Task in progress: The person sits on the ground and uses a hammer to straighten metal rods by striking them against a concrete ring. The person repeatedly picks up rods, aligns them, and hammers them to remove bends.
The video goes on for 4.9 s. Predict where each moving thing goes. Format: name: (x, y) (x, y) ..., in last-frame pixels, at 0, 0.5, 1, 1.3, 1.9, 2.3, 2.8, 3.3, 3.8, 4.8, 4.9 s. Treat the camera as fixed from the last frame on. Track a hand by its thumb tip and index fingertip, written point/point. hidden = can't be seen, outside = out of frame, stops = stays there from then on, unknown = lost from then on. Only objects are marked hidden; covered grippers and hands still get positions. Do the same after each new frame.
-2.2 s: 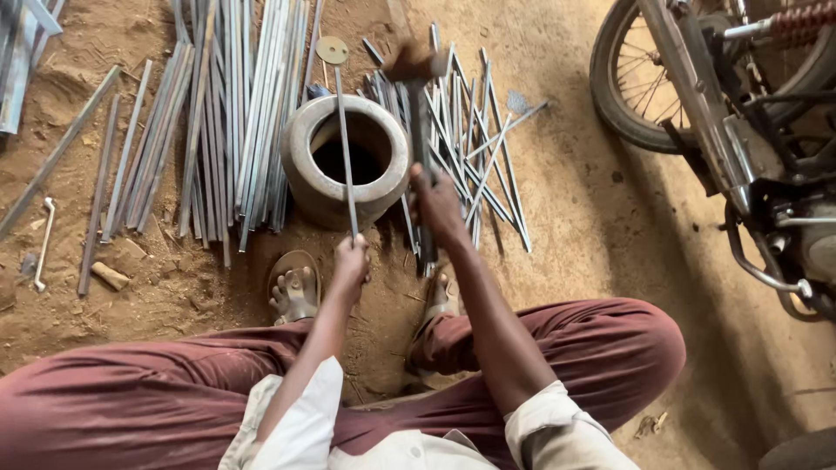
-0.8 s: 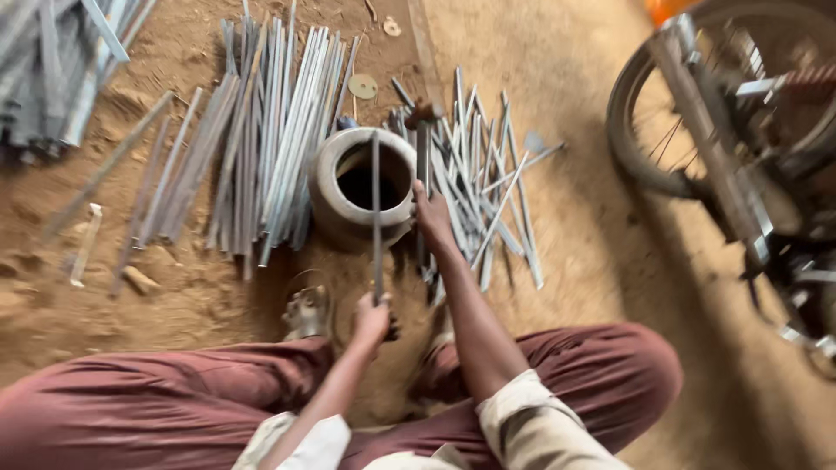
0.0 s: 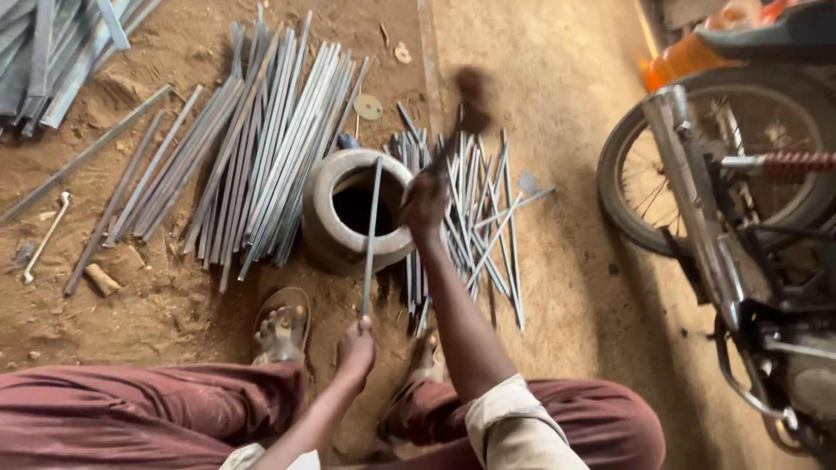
hammer with rusty head and metal handle: (451, 141) (408, 195) (410, 237) (413, 242) (408, 237) (404, 234) (396, 235) (400, 237) (402, 234) (402, 238) (414, 223)
thin grey metal rod: (372, 242) (365, 245) (365, 270) (368, 271) (367, 271) (366, 270) (367, 265) (368, 265) (368, 263) (370, 253) (369, 248)
right hand: (418, 165)/(413, 177) (403, 226)/(411, 237) (408, 242)/(393, 258) (411, 248)/(397, 266) (402, 255)/(395, 271) (395, 259)/(393, 266) (391, 264)/(396, 275) (394, 265)/(393, 278) (394, 262)/(393, 273) (392, 258)/(390, 271) (398, 254)/(409, 256)

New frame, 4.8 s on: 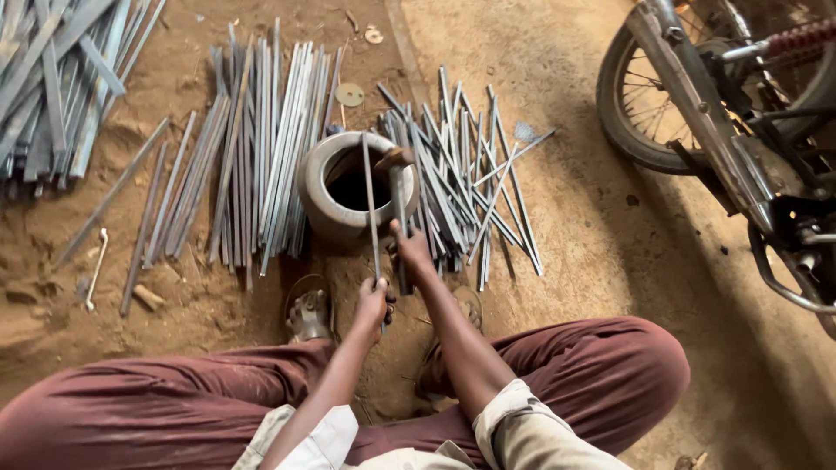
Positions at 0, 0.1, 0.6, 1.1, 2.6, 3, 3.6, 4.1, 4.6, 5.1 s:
hammer with rusty head and metal handle: (398, 198) (407, 181) (430, 98) (408, 116) (403, 113) (387, 161) (385, 185) (398, 180) (414, 161) (430, 146)
thin grey metal rod: (372, 219) (371, 215) (370, 210) (362, 211) (364, 201) (360, 196) (355, 177) (350, 168) (350, 161) (350, 158)
left hand: (383, 279)/(386, 284) (382, 277)/(385, 282) (382, 277)/(385, 287) (378, 279)/(382, 283) (381, 279)/(381, 284) (377, 271)/(378, 278) (372, 251)/(371, 257) (366, 237)/(372, 252) stops
right hand: (392, 219)/(394, 233) (396, 213)/(409, 215) (402, 129)/(406, 138) (399, 152)/(408, 153) (404, 155)/(406, 165) (394, 189)/(402, 195) (404, 215)/(407, 207) (419, 214)/(416, 202) (417, 201)/(415, 199) (420, 197)/(417, 193)

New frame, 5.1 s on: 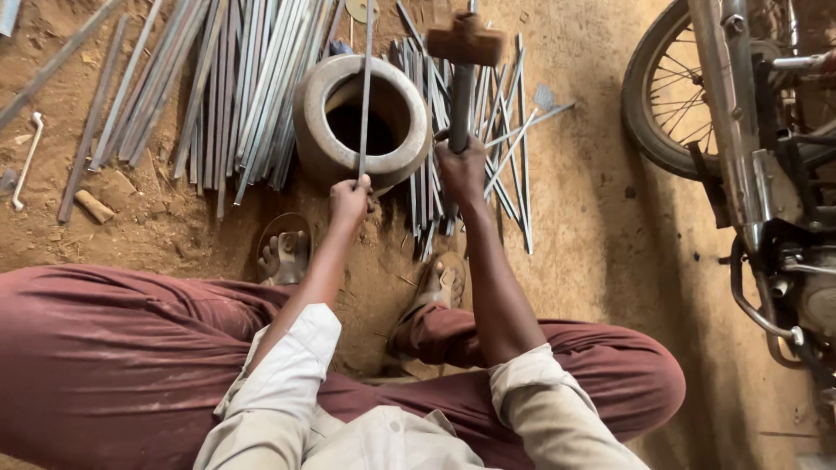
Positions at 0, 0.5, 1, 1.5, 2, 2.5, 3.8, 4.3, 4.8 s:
hammer with rusty head and metal handle: (461, 98) (423, 116) (453, 92) (452, 104) (457, 92) (462, 82) (508, 147) stops
thin grey metal rod: (366, 89) (369, 94) (378, 121) (362, 120) (358, 119) (360, 129) (452, 175) (498, 196) (498, 196)
left hand: (367, 177)/(370, 196) (369, 181)/(371, 196) (365, 208)/(367, 223) (352, 206)/(361, 216) (353, 207)/(360, 222) (352, 197)/(357, 216) (452, 207)/(447, 198) (411, 109)/(409, 82) (431, 156)/(441, 121)
right hand: (441, 154)/(438, 149) (432, 166)/(430, 153) (441, 147)/(441, 144) (443, 157)/(444, 152) (437, 135)/(438, 130) (439, 133)/(451, 133) (708, 237)/(704, 222) (601, 266)/(597, 239) (646, 376)/(601, 347)

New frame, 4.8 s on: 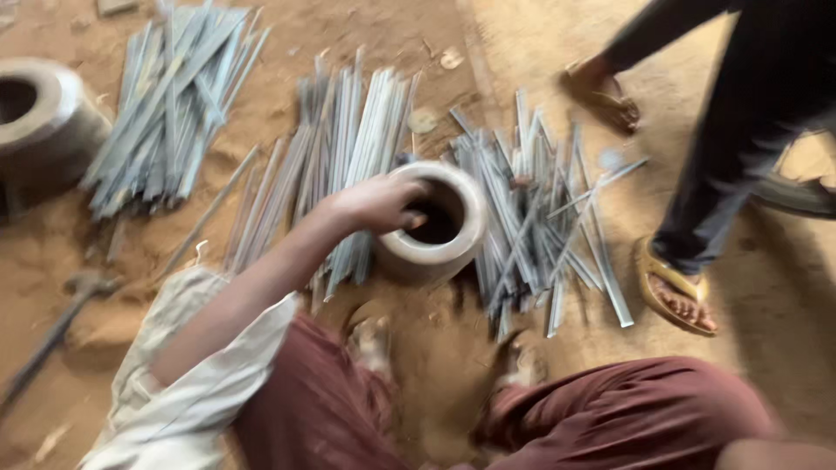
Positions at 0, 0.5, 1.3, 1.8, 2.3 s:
left hand: (423, 215)/(430, 184) (381, 214)/(396, 178) (284, 60)/(292, 14) outside outside
right hand: (514, 391)/(473, 366) (357, 244)/(336, 223) outside outside (539, 30)/outside

